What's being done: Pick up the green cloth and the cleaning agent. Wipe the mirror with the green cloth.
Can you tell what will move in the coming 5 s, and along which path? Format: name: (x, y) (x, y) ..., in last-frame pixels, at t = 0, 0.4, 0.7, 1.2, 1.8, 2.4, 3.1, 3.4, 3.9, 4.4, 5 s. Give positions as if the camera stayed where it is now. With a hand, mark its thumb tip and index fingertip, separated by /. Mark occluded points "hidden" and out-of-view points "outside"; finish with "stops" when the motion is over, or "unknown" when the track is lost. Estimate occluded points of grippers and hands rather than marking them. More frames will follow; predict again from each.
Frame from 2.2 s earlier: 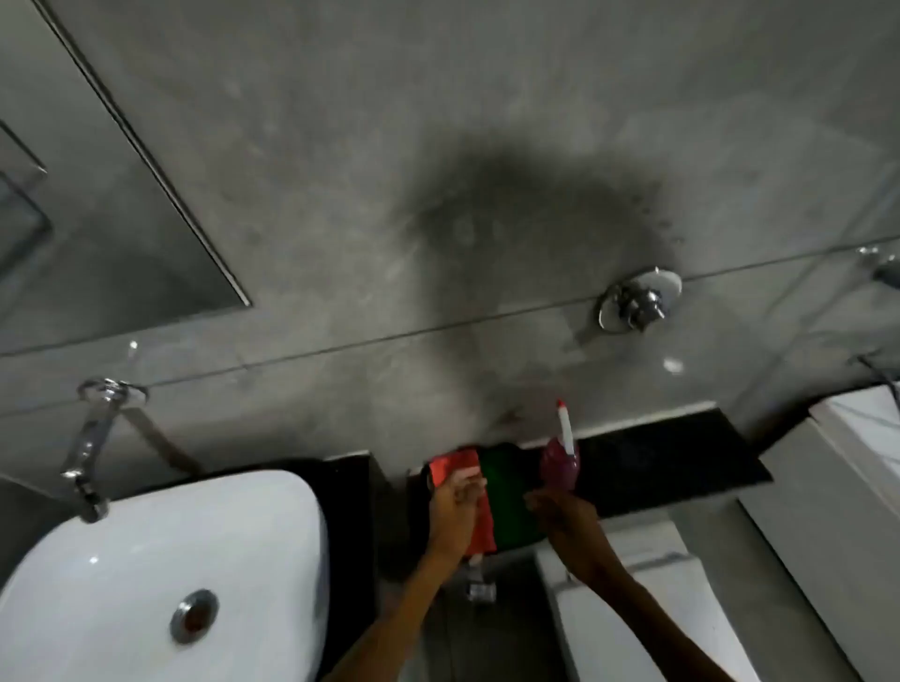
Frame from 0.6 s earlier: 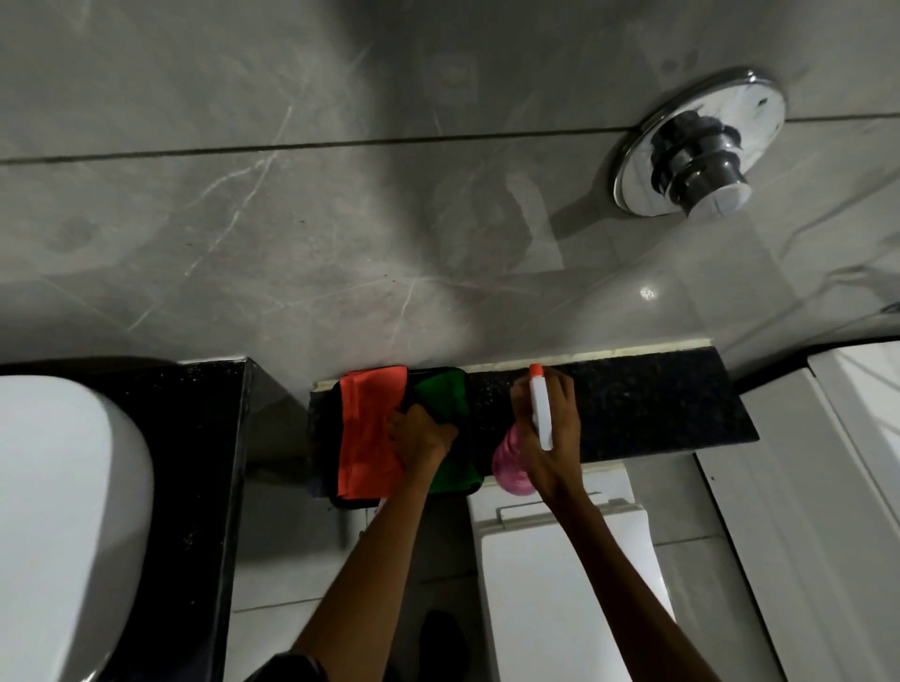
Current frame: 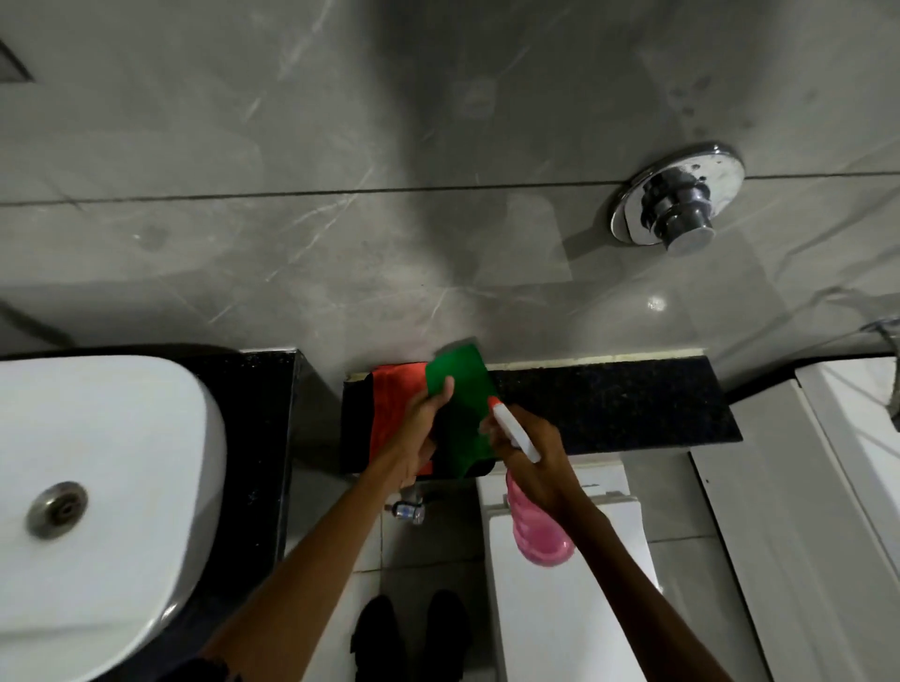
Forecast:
green cloth: (463, 405) (432, 371) (430, 377) (435, 389) (375, 370) outside hidden hidden hidden hidden hidden
pink spray bottle: (534, 506) (502, 543) (502, 547) (533, 405) (498, 375) stops
left hand: (458, 382)/(471, 387) (408, 347)/(423, 344) (408, 352)/(421, 351) (421, 365)/(433, 356) (349, 356)/(356, 323) unknown
right hand: (497, 435)/(486, 417) (459, 440)/(461, 459) (453, 444)/(458, 466) (516, 374)/(530, 355) (410, 361)/(425, 328) unknown

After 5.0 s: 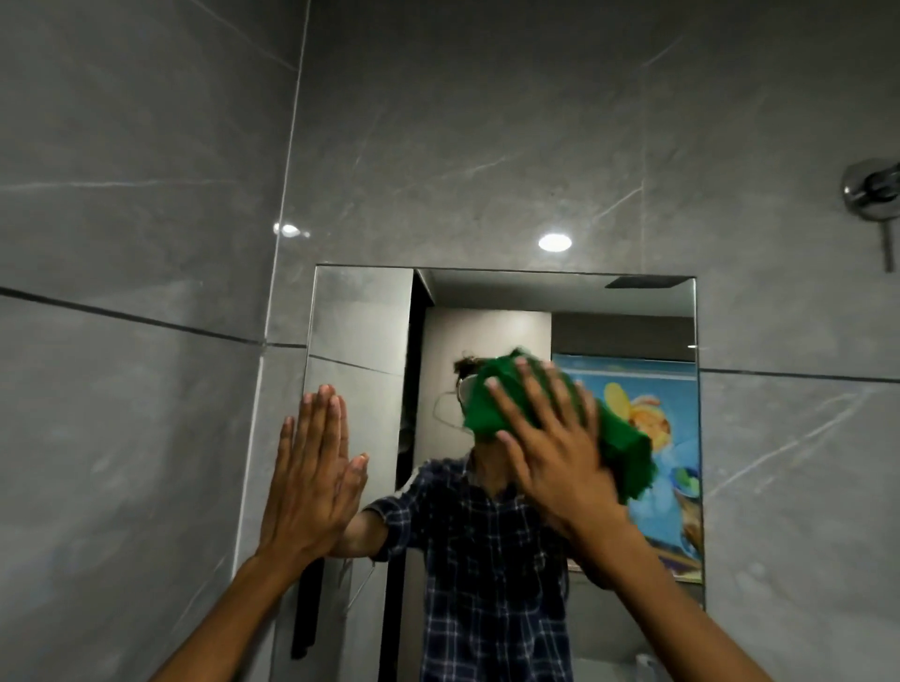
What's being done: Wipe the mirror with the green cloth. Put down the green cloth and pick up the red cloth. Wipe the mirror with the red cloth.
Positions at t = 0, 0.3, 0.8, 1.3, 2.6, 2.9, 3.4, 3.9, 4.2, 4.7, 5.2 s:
green cloth: (562, 419) (616, 373) (512, 540) outside outside stops
red cloth: outside outside outside outside outside outside outside (579, 511) (554, 506) (431, 537) (460, 500)
left hand: (354, 456)/(331, 401) (349, 454)/(328, 401) (341, 476)/(324, 423) outside outside outside outside (536, 472)/(534, 454) (462, 471)/(454, 430) (338, 457)/(316, 400) (346, 456)/(324, 399)
right hand: (506, 430)/(503, 379) (564, 326)/(613, 302) (481, 578)/(437, 545) outside outside outside outside (566, 483)/(583, 440) (527, 486)/(575, 437) (388, 553)/(394, 484) (419, 511)/(416, 446)

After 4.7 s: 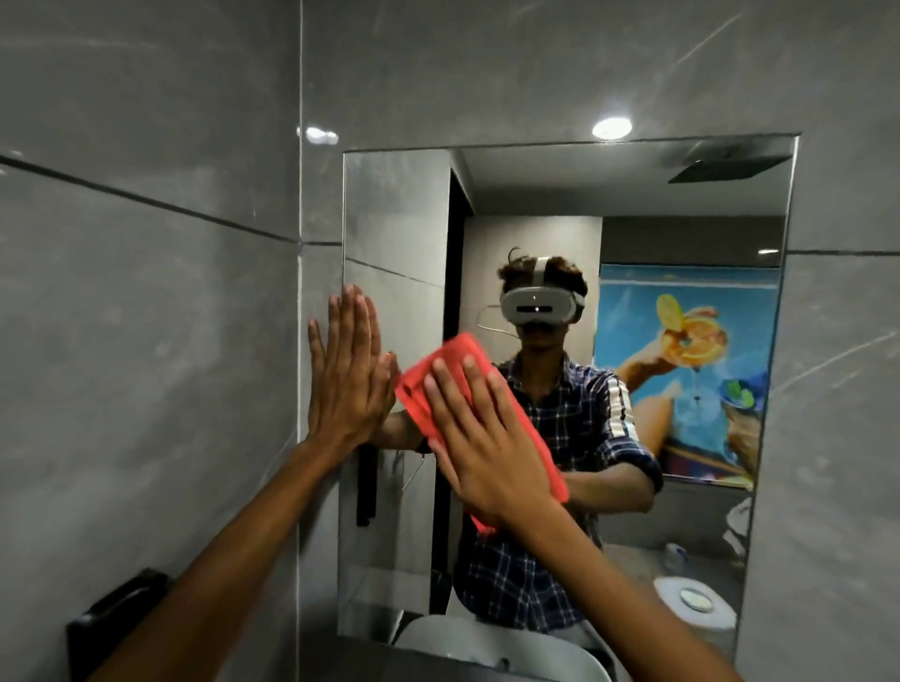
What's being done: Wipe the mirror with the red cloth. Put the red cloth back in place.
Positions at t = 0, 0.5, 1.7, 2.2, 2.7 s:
red cloth: (475, 425) (513, 388) (466, 375) outside outside
left hand: (383, 354)/(357, 299) (390, 353)/(365, 298) (394, 375)/(353, 321) outside outside
right hand: (435, 440)/(438, 378) (463, 403)/(459, 341) (426, 385)/(400, 339) outside/(631, 681) outside

